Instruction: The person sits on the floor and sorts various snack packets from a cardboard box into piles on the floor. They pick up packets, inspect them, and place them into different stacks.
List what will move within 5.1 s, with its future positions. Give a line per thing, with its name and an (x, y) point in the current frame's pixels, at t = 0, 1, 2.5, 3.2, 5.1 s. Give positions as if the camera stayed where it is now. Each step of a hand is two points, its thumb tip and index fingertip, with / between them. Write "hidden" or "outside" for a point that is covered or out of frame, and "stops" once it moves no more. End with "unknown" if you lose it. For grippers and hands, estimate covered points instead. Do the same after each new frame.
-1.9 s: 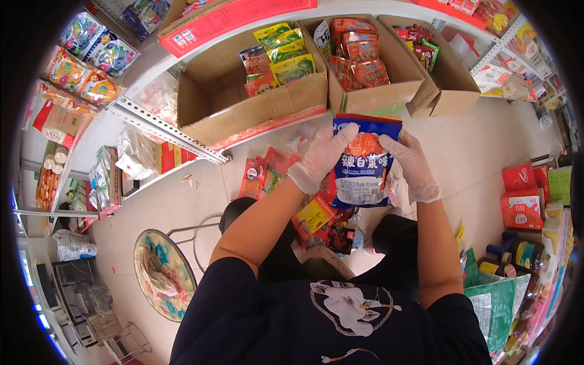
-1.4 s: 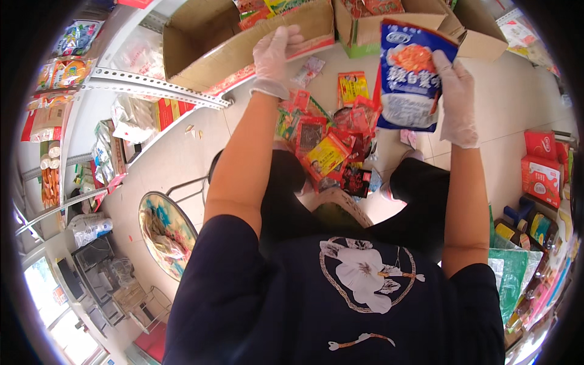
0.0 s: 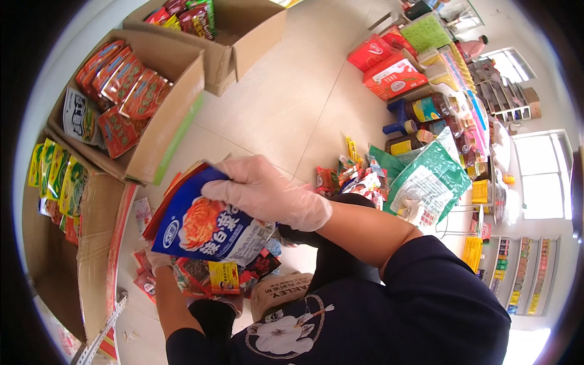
blue snack bag bunch: (210, 222) (246, 255) (217, 240) (188, 230) (60, 263)
red-topped clear snack packet: hidden (179, 247) (142, 211) (137, 176) hidden
left hand: (165, 240)/(161, 231) (155, 253)/(156, 241) (117, 240)/(132, 205) (137, 222)/(137, 202) (45, 266)/(49, 271)
right hand: (207, 191)/(207, 189) (223, 239)/(201, 220) (195, 197)/(182, 191) (180, 175)/(177, 165) (197, 226)/(198, 222)

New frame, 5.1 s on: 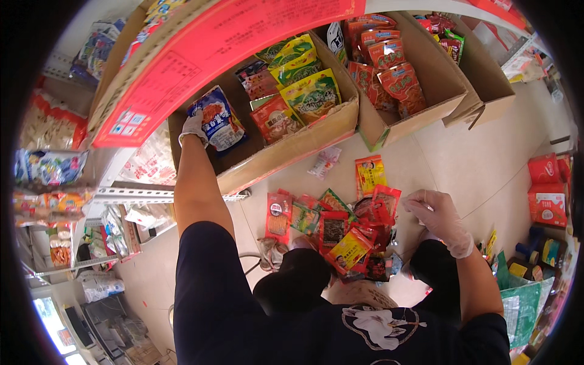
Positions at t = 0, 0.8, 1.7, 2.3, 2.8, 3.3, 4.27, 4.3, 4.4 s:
blue snack bag bunch: (217, 120) (239, 104) (252, 106) (232, 107) (235, 104) (238, 103) (245, 101) stops
red snack packet with portrait: (372, 214) (372, 214) (372, 214) (372, 214) (372, 214) (372, 214) (398, 204) (404, 199) (418, 206)
left hand: (201, 108)/(198, 115) (223, 93)/(224, 95) (237, 118)/(232, 122) (211, 134)/(212, 129) (212, 130)/(213, 128) (292, 139)/(301, 139) (397, 195)/(392, 183) (404, 192)/(399, 180) (417, 188)/(415, 177)
right hand: (409, 207)/(407, 204) (409, 207)/(408, 204) (429, 220)/(428, 214) (451, 218)/(449, 214) (450, 213)/(449, 209) (449, 252)/(449, 242) (461, 235)/(465, 216) (461, 229)/(467, 208) (454, 216)/(469, 188)

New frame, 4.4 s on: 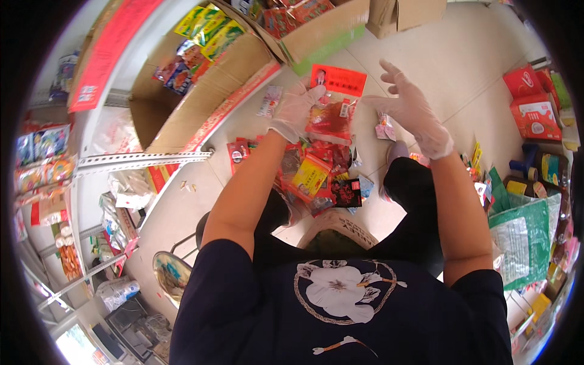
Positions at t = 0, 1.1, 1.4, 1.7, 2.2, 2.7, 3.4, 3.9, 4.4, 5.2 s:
red snack packet with portrait: (333, 103) (301, 115) (299, 130) (365, 80) (440, 128) (431, 127) (366, 129) (323, 117) (297, 89) (279, 91)
dark red snack packet: hidden hidden hidden (333, 156) (333, 156) (340, 154) (292, 95) (304, 74) hidden hidden
left hand: (325, 87)/(325, 81) (270, 78)/(264, 68) (270, 62)/(270, 73) (272, 94)/(268, 91) (333, 122)/(329, 118) (334, 159)/(335, 152) (285, 88)/(290, 83) (278, 76)/(288, 67) (275, 66)/(281, 57) (243, 64)/(247, 67)
right hand: (367, 96)/(381, 68) (303, 81)/(305, 82) (284, 81)/(283, 77) (395, 35)/(385, 34) (461, 70)/(455, 67) (438, 94)/(441, 63) (376, 73)/(362, 79) (348, 59)/(344, 62) (309, 59)/(309, 50) (331, 51)/(322, 59)

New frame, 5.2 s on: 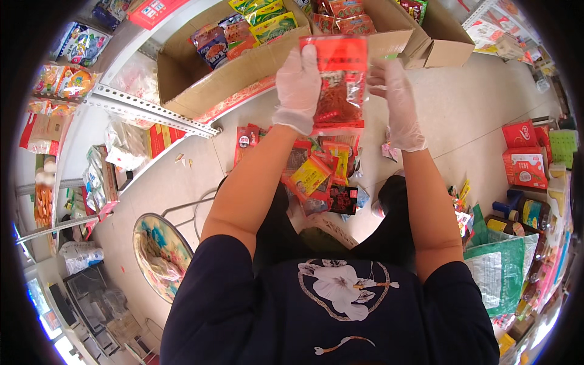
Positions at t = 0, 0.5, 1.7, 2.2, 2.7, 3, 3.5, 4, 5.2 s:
red snack packet with portrait: (336, 80) (354, 58) (355, 102) (406, 111) (413, 110) (404, 111) (375, 157) (365, 160) (357, 96)
red snack packet with cream label: hidden hidden hidden (324, 167) (320, 169) (321, 147) (348, 112) (352, 99) hidden
left hand: (310, 47)/(307, 53) (393, 91)/(392, 55) (334, 55)/(333, 49) (313, 172)/(307, 159) (324, 168)/(324, 161) (322, 137)/(321, 128) (362, 94)/(367, 88) (370, 97)/(361, 99) (318, 58)/(347, 55)
right hand: (387, 64)/(373, 68) (386, 63)/(368, 59) (368, 76)/(364, 78) (427, 82)/(421, 84) (431, 89)/(424, 94) (422, 86)/(412, 91) (387, 142)/(372, 130) (371, 142)/(366, 141) (375, 79)/(366, 70)

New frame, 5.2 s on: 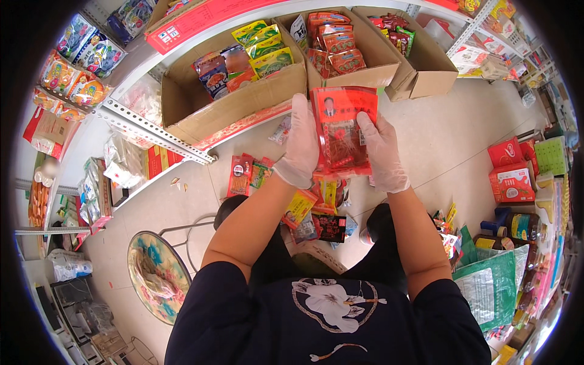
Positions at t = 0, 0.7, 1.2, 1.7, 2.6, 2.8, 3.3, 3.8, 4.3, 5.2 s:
red snack packet with portrait: (345, 130) (350, 151) (403, 156) (411, 155) (373, 155) (363, 155) (341, 166) (360, 147) (353, 134) (349, 133)
black and red snack packet: (330, 227) (330, 227) (330, 227) (333, 233) (343, 117) (356, 106) (328, 129) (346, 95) (357, 92) hidden
left hand: (312, 96)/(337, 93) (341, 108)/(356, 107) (365, 150)/(366, 154) (329, 226)/(333, 217) (320, 99)/(318, 88) (336, 107)/(331, 86) (338, 113)/(327, 112) (312, 98)/(336, 96) (336, 103)/(343, 93) (337, 97)/(343, 81)
right hand: (362, 115)/(354, 107) (371, 109)/(360, 104) (425, 121)/(417, 116) (436, 128)/(429, 125) (391, 129)/(380, 128) (371, 131)/(364, 127) (341, 149)/(335, 145) (371, 121)/(365, 114) (367, 112)/(363, 105) (364, 113)/(355, 110)

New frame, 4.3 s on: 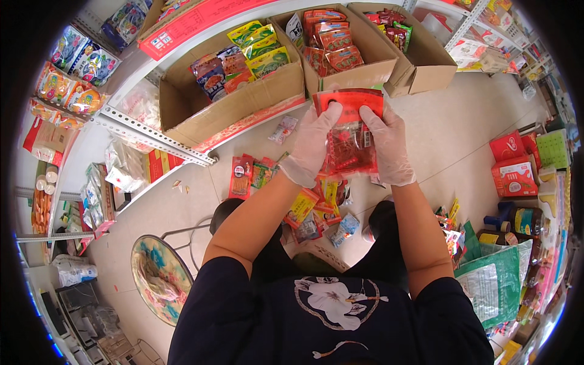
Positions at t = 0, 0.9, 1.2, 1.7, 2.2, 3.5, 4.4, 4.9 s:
red snack packet with portrait: (349, 132) (345, 131) (383, 131) (438, 149) (436, 146) (363, 184) (357, 157) (336, 164)
red snack packet with white circle logo: (340, 164) (340, 164) (340, 164) (340, 164) (347, 159) (328, 142) (343, 98) (307, 106)
left hand: (331, 101)/(339, 90) (332, 95)/(337, 78) (334, 93)/(342, 92) (330, 167)/(321, 162) (334, 157)/(330, 155) (380, 139)/(360, 133) (314, 106)/(323, 98) (283, 82)/(291, 86)
right hand: (363, 109)/(359, 101) (360, 110)/(351, 107) (403, 104)/(395, 106) (462, 137)/(457, 134) (459, 135)/(453, 132) (357, 160)/(355, 150) (371, 132)/(360, 127) (340, 137)/(331, 131)

